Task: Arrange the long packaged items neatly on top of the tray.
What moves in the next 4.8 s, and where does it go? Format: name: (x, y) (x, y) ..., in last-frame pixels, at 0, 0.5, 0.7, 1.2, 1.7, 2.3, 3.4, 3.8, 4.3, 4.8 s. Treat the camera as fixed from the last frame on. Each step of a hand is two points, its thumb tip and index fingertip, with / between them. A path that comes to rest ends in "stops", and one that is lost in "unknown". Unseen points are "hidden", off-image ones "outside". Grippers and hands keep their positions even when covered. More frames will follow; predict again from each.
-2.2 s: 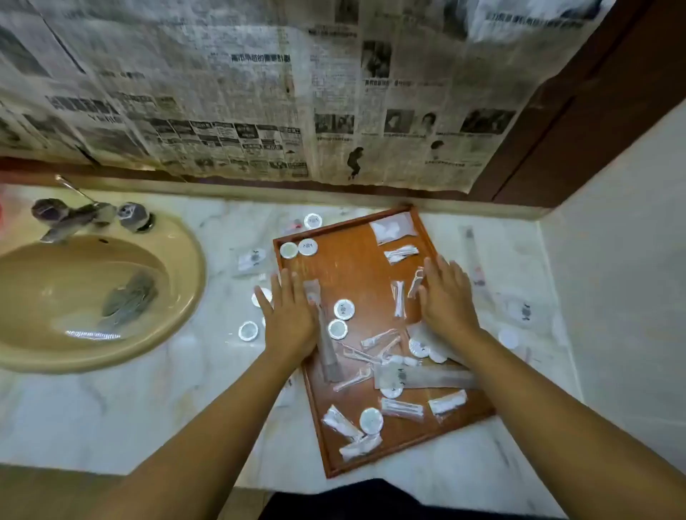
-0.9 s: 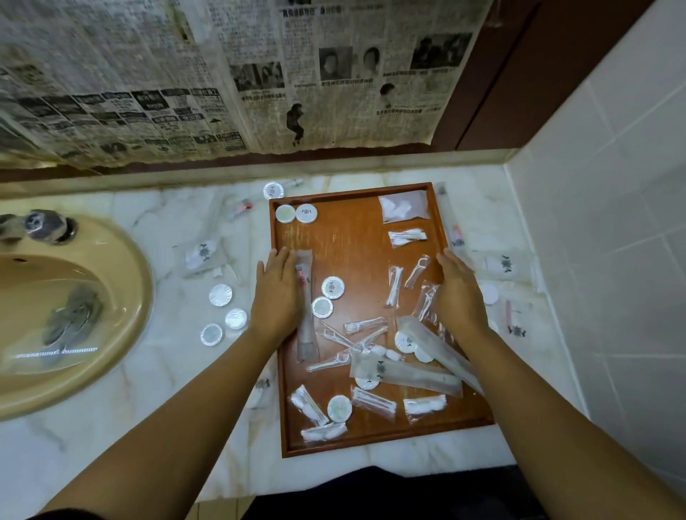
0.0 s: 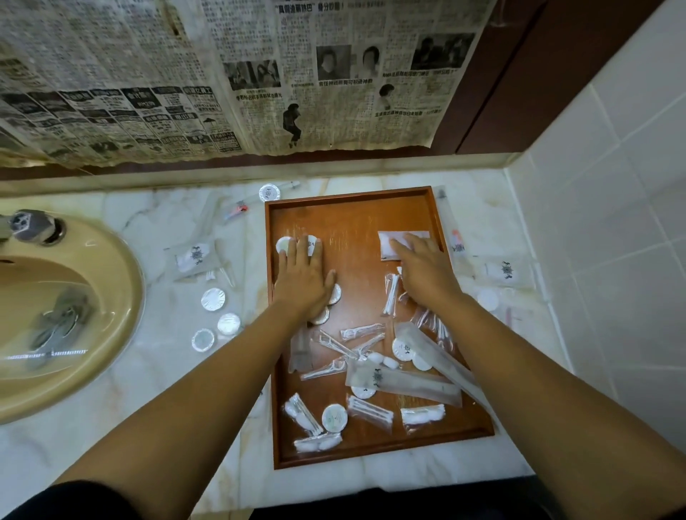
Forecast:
wrapped toothbrush: (450, 225) (450, 225) (450, 225) (450, 225) (473, 236) (480, 241) (393, 235) (374, 217) (382, 213) (380, 210)
wrapped toothbrush: (300, 343) (297, 369) (295, 379) (292, 405) stops
long frosted comb packet: (403, 382) (388, 392) (397, 402) stops
cotton ball pouch: (403, 244) (406, 332) (401, 336) (407, 331) stops
round greenish-white container: (285, 246) (299, 323) (299, 325) hidden hidden (302, 322) stops
round white container with logo: (309, 244) (323, 326) (327, 327) hidden hidden (326, 323) stops
round white container with logo: (333, 293) (333, 293) (351, 321) hidden hidden (351, 318) stops
left hand: (332, 267)/(316, 241) (347, 362)/(334, 323) (360, 348)/(349, 318) (466, 244)/(462, 214) (479, 291)/(459, 259) (460, 266)/(465, 263) (357, 224)/(356, 225) (346, 211)/(341, 229) (346, 236)/(340, 221) (366, 242)/(356, 214)
right hand: (406, 268)/(397, 235) (424, 358)/(398, 326) (422, 347)/(405, 324) (482, 285)/(480, 262) (493, 332)/(486, 308) (507, 270)/(504, 266) (401, 240)/(397, 234) (399, 212)/(391, 216) (409, 243)/(407, 224) (383, 244)/(400, 211)

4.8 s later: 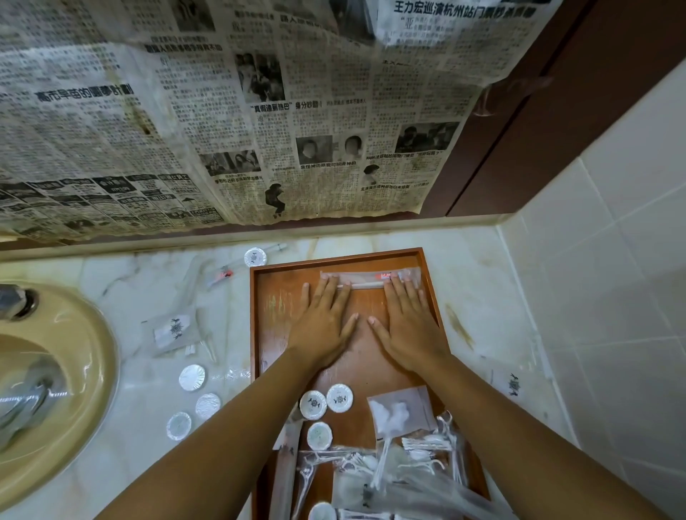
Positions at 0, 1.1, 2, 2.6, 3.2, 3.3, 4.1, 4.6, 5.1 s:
long frosted comb packet: (452, 494) (452, 494) (452, 494) (440, 489) (454, 467) (450, 460) (477, 478) (474, 481) (471, 480)
long frosted comb packet: (388, 495) (388, 495) (388, 495) (388, 495) (388, 495) (388, 495) (388, 495) (412, 488) (408, 422)
left hand: (355, 312)/(345, 280) (360, 308)/(341, 272) (373, 374)/(367, 331) (362, 399)/(366, 361) (362, 394)/(367, 360) (366, 389)/(370, 357) (401, 433)/(405, 415) (394, 496)/(384, 488) (334, 441)/(334, 415)
right hand: (373, 314)/(390, 277) (370, 294)/(388, 262) (407, 379)/(410, 353) outside/(462, 492) (467, 472)/(457, 450) (466, 463)/(458, 441) (478, 471)/(479, 445) (468, 470)/(473, 443) (434, 458)/(434, 449)

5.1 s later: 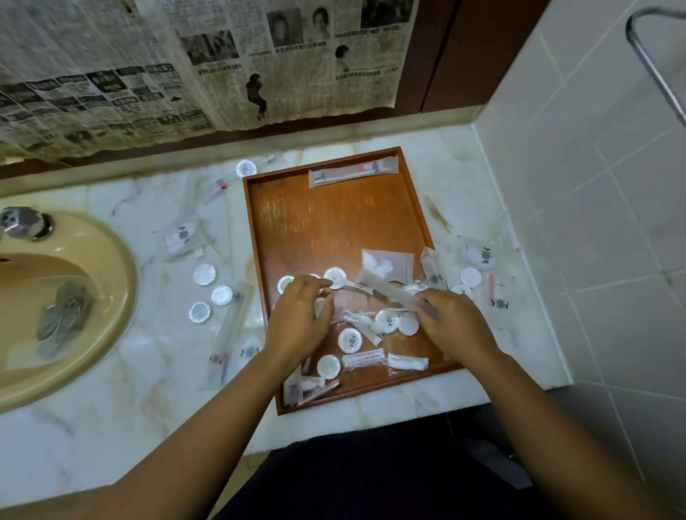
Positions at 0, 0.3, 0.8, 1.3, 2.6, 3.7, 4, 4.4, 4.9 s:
wrapped toothbrush: (292, 377) (289, 365) (329, 293) (353, 226) (356, 193) (349, 193) (350, 178) (354, 186) (352, 181)
long frosted comb packet: (394, 294) (406, 289) (413, 300) (418, 309) stops
left hand: (330, 298)/(329, 281) (298, 306)/(291, 293) (321, 260)/(309, 237) (326, 214)/(319, 209) (335, 211)/(334, 212) (325, 173)/(327, 176) (312, 174)/(312, 179) (317, 188)/(314, 195) (318, 195)/(316, 200)
right hand: (415, 306)/(415, 302) (421, 310)/(423, 291) (348, 300)/(357, 278) (374, 236)/(363, 231) (391, 183)/(403, 175) (360, 212)/(355, 199) (386, 185)/(396, 187) (388, 201)/(399, 199) (395, 185)/(403, 169)

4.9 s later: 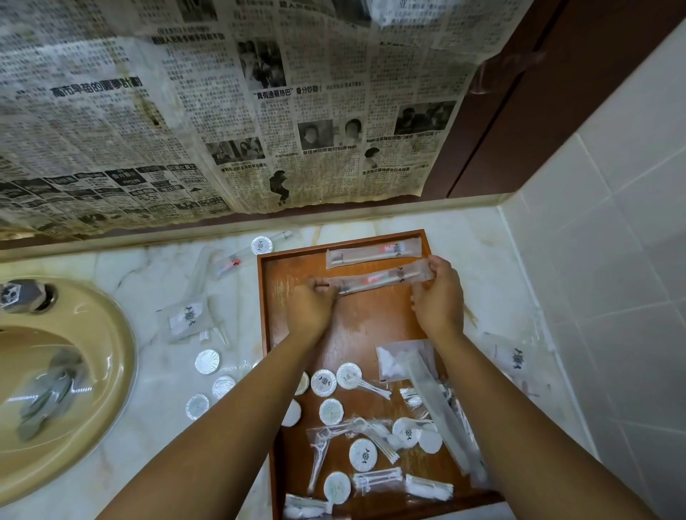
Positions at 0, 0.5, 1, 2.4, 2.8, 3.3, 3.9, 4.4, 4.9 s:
left hand: (335, 281)/(333, 285) (343, 284)/(343, 280) (337, 277)/(331, 266) (350, 280)/(352, 264) (351, 279)/(351, 265) (353, 277)/(353, 263) (344, 286)/(354, 264) (351, 281)/(357, 263) (308, 345)/(306, 320)
right hand: (420, 276)/(428, 259) (395, 290)/(393, 277) (393, 282)/(388, 269) (385, 280)/(386, 266) (397, 274)/(388, 267) (394, 283)/(396, 266) (380, 284)/(402, 253) (382, 278)/(397, 246) (360, 348)/(359, 324)

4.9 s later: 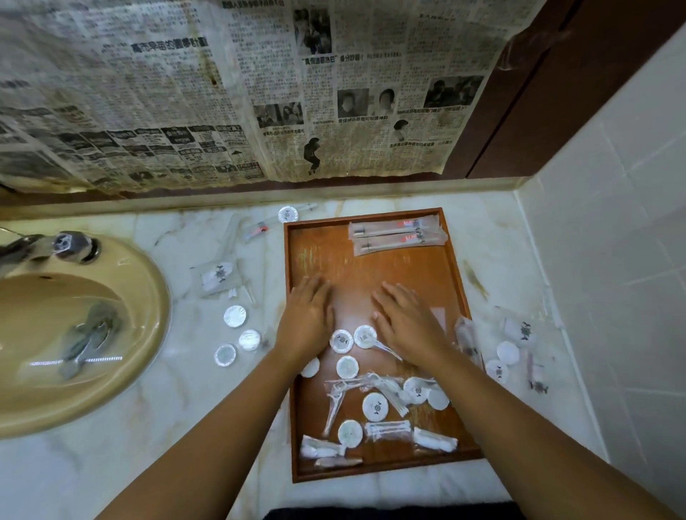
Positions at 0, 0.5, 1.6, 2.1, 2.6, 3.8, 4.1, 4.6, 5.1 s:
wrapped toothbrush: (274, 222) (273, 225) (311, 223) (365, 260) (390, 272) (385, 263) stops
left hand: (328, 305)/(326, 284) (273, 249)/(270, 228) (289, 248)/(298, 237) (377, 267)/(367, 261) (362, 256)/(359, 263) (338, 260)/(341, 257) (356, 264)/(357, 262) (356, 266)/(355, 264) (352, 260)/(351, 262)
right hand: (377, 310)/(376, 290) (355, 295)/(363, 290) (364, 290)/(363, 285) (393, 289)/(393, 283) (422, 288)/(420, 285) (421, 273)/(416, 257) (423, 269)/(417, 257) (422, 264)/(419, 260) (422, 266)/(417, 254)

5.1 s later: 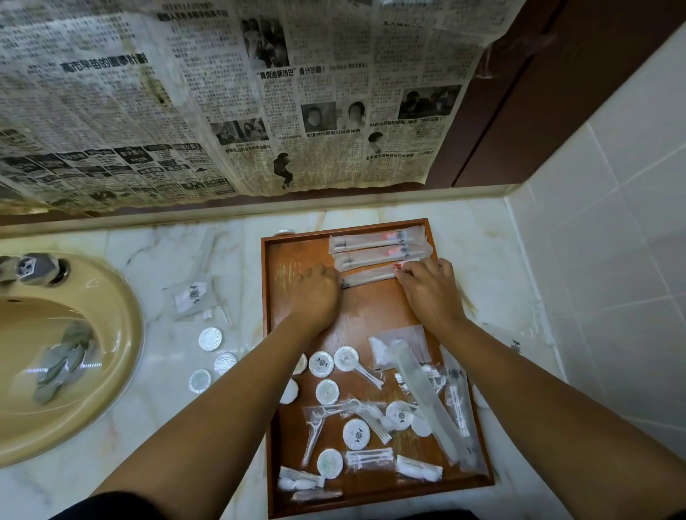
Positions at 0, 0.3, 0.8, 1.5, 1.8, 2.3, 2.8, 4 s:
right hand: (408, 281)/(402, 268) (406, 281)/(402, 265) (414, 280)/(410, 270) (412, 269)/(413, 266) (415, 273)/(414, 266) (419, 274)/(412, 267) (420, 275)/(419, 269) (426, 275)/(425, 268)

